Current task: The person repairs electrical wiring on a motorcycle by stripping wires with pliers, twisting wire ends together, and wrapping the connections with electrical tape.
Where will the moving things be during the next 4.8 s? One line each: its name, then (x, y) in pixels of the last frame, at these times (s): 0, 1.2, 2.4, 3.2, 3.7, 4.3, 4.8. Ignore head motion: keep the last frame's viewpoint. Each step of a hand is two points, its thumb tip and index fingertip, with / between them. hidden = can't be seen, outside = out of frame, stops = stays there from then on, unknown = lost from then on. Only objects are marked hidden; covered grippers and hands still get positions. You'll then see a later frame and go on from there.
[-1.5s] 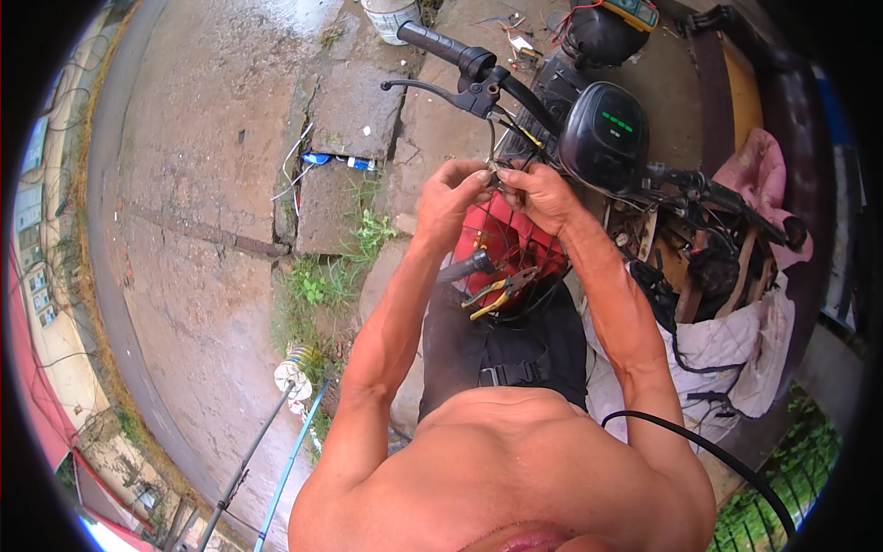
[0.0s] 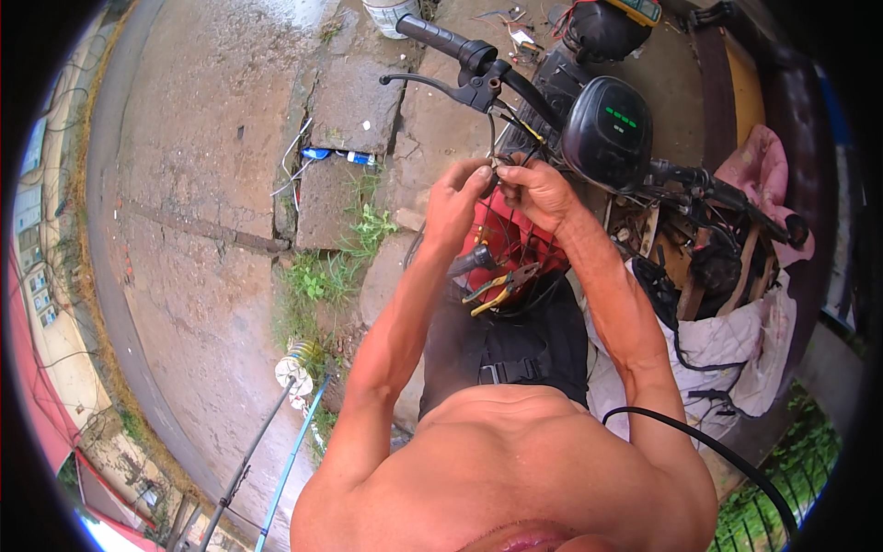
black electrical tape roll: (488, 185) (482, 176) hidden hidden (479, 177) (480, 189) (582, 291)
left hand: (486, 173)/(485, 166) (490, 181)/(479, 164) (487, 170)/(483, 160) (488, 175)/(489, 165) (494, 185)/(485, 168) (497, 188)/(490, 189) (585, 304)/(592, 290)

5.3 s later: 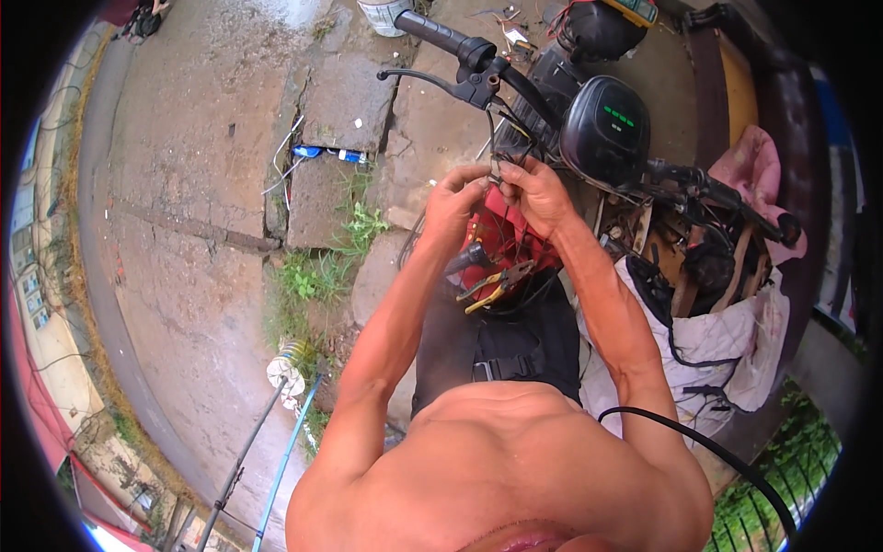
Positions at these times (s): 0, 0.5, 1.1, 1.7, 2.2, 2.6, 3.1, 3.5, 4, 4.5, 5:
black electrical tape roll: (531, 233) (489, 190) (491, 192) (488, 195) (494, 197) (495, 196) hidden hidden hidden hidden (486, 202)
left hand: (485, 182)/(485, 176) (497, 165)/(498, 164) (496, 159)/(497, 160) (497, 161)/(499, 168) (499, 157)/(503, 163) (500, 156)/(503, 162) (491, 173)/(489, 157) (475, 165)/(472, 163) (487, 169)/(482, 168) stops

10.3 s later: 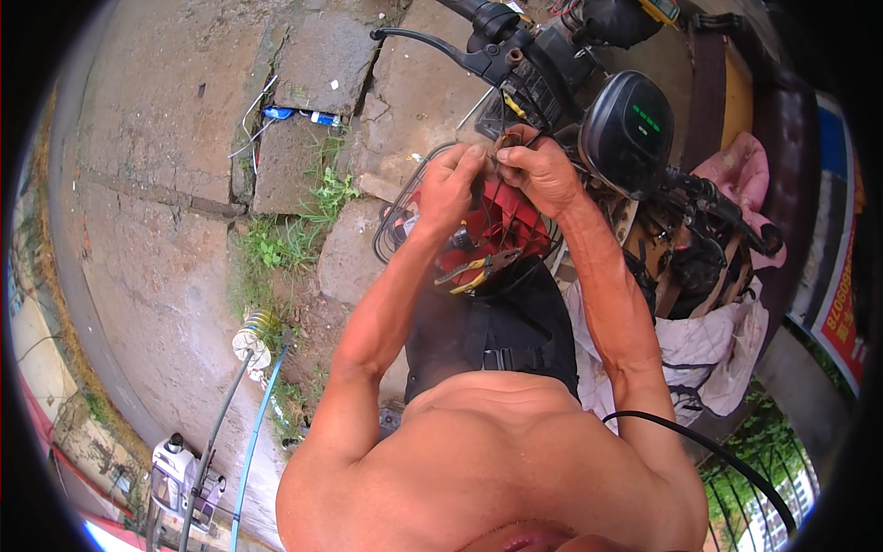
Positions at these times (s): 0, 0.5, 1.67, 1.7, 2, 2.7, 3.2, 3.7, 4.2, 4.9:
left hand: (478, 148)/(486, 167) (486, 147)/(487, 150) (487, 153)/(491, 164) (486, 152)/(492, 167) (475, 149)/(487, 164) (486, 150)/(492, 159) (482, 151)/(490, 156) (495, 152)/(496, 154) (492, 149)/(492, 153) (501, 148)/(507, 148)

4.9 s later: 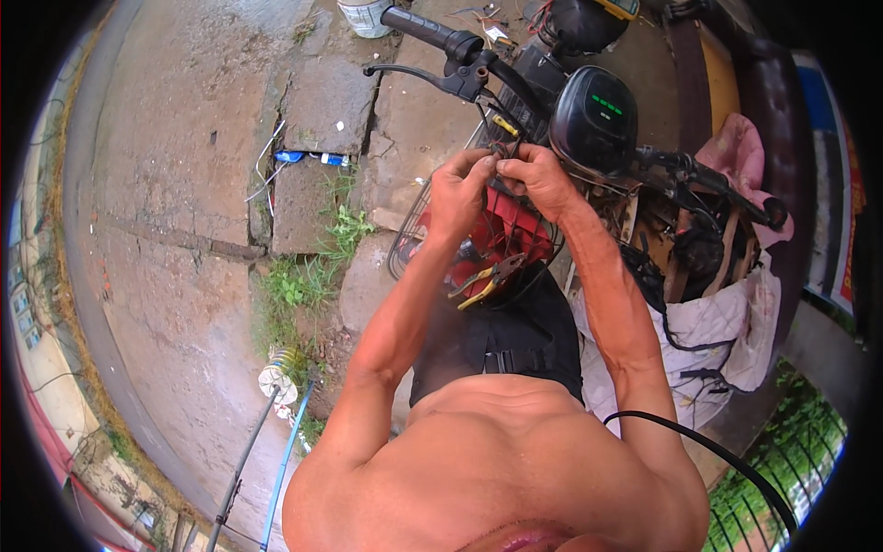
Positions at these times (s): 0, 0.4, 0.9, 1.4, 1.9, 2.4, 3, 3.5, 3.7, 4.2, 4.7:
bundle of thin electrical wires: (498, 160) (495, 160) (502, 156) (500, 155) (499, 154) (533, 166) (526, 152) (532, 158) (527, 155) (523, 154) (511, 161)
left hand: (488, 158)/(494, 158) (487, 155)/(490, 162) (494, 149)/(498, 158) (491, 156)/(494, 161) (490, 158)/(494, 166) (515, 160)/(514, 165) (518, 154)/(521, 161) (524, 160)/(531, 164) (520, 158)/(526, 164) (515, 156)/(513, 165) (496, 171)/(501, 166)
right hand: (500, 161)/(495, 161) (503, 161)/(502, 159) (509, 153)/(502, 155) (506, 157)/(501, 156) (507, 156)/(500, 151) (537, 189)/(534, 186) (520, 265)/(517, 265) (509, 280)/(507, 280) (507, 281)/(506, 281) (509, 286)/(506, 285) (514, 72)/(514, 61)

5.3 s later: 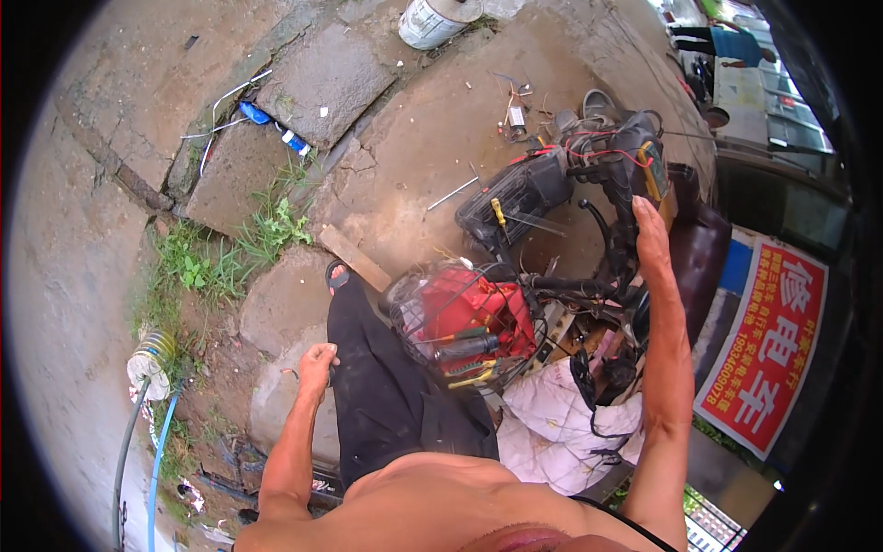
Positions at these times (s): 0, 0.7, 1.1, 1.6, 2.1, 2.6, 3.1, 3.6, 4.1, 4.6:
black throttle grip: (636, 221) (634, 208) (631, 203) (629, 200) (628, 199) (629, 194) (629, 190) (635, 198) (634, 200) (630, 204)
left hand: (333, 347)/(335, 350) (347, 351)/(348, 357) (350, 362)/(352, 369) unknown
right hand: (640, 197)/(625, 195) (625, 185)/(612, 197) (627, 184)/(611, 193) (628, 180)/(612, 191) (628, 180)/(613, 190) (624, 177)/(612, 193) (619, 179)/(606, 188) (620, 173)/(609, 192) stops

